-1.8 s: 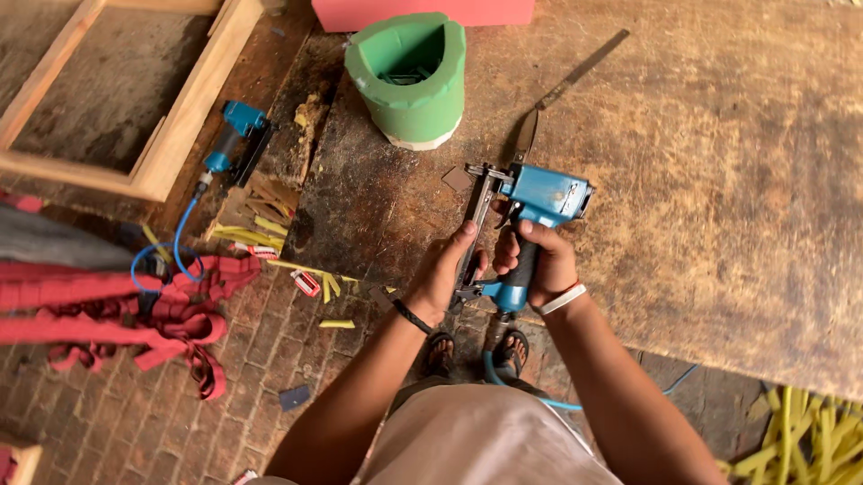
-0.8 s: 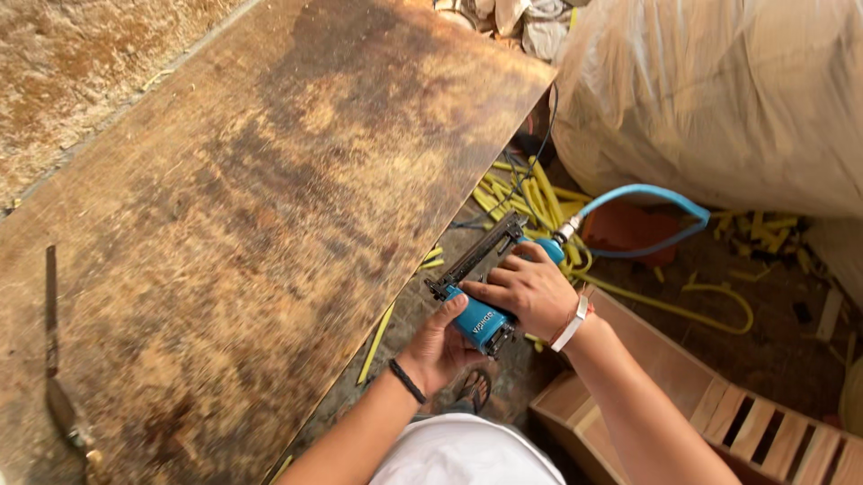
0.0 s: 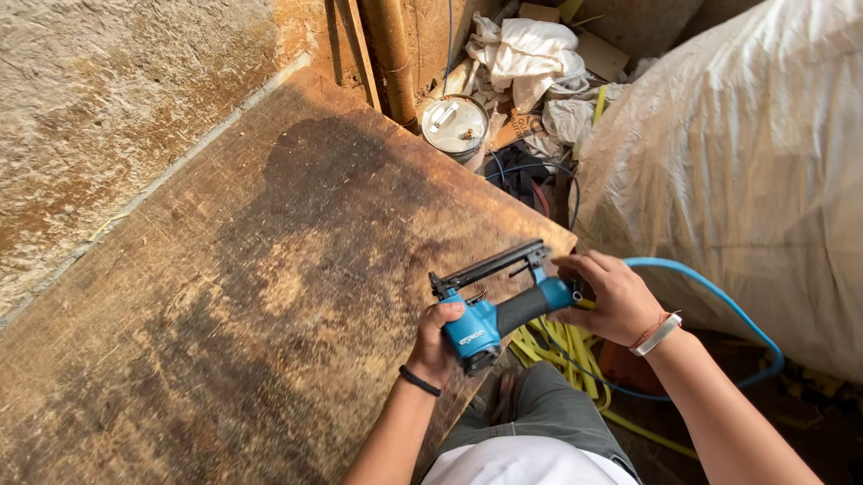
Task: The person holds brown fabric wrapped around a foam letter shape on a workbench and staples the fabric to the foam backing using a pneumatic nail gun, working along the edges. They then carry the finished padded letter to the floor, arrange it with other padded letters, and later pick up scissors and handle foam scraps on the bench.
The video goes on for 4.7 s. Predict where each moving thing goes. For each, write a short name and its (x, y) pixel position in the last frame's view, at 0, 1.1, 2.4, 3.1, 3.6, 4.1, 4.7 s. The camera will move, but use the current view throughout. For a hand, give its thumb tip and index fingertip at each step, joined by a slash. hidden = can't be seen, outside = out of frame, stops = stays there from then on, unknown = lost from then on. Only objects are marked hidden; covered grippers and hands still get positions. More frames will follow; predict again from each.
blue pneumatic staple gun: (488, 307) (437, 77) (402, 161) hidden hidden hidden hidden
left hand: (458, 309)/(472, 309) (451, 204)/(393, 192) outside outside outside outside outside
right hand: (556, 322)/(547, 275) (451, 131)/(455, 131) (305, 418)/(293, 420) outside outside outside outside

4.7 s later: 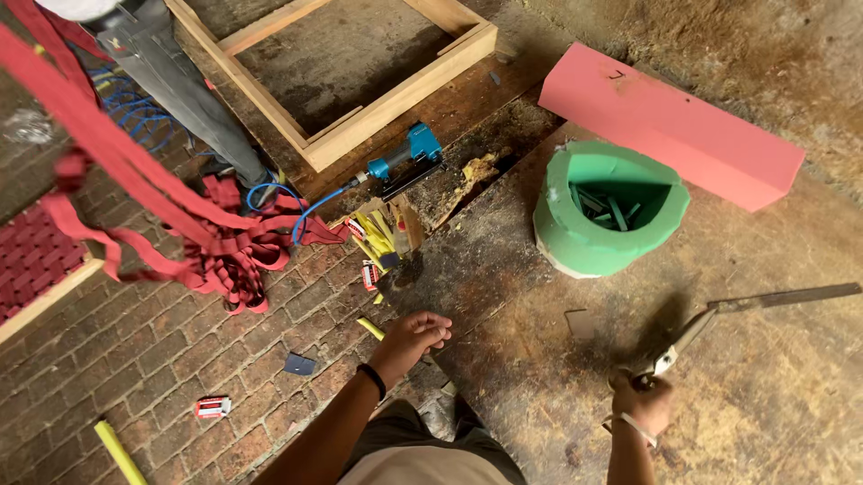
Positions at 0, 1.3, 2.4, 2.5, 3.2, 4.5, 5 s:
green foam container of staples: (607, 209) (614, 229) (651, 203) (656, 176) (664, 144) stops
brass-handled scissors: (665, 360) (599, 338) stops
steel ruler: (786, 296) (786, 296) (786, 296) (786, 296) (804, 328) (710, 266) (710, 266)
left hand: (442, 330)/(450, 327) (581, 185)/(587, 179) (597, 122)/(594, 124) (578, 128)/(576, 133) (626, 236)/(671, 178) (585, 251)/(598, 223) (469, 274)/(452, 276)
right hand: (618, 381)/(652, 384) (566, 292)/(629, 260) (625, 260)/(652, 250) (628, 232)/(656, 222) (713, 340)/(750, 364) (651, 318)/(650, 316) (573, 336)/(559, 342)

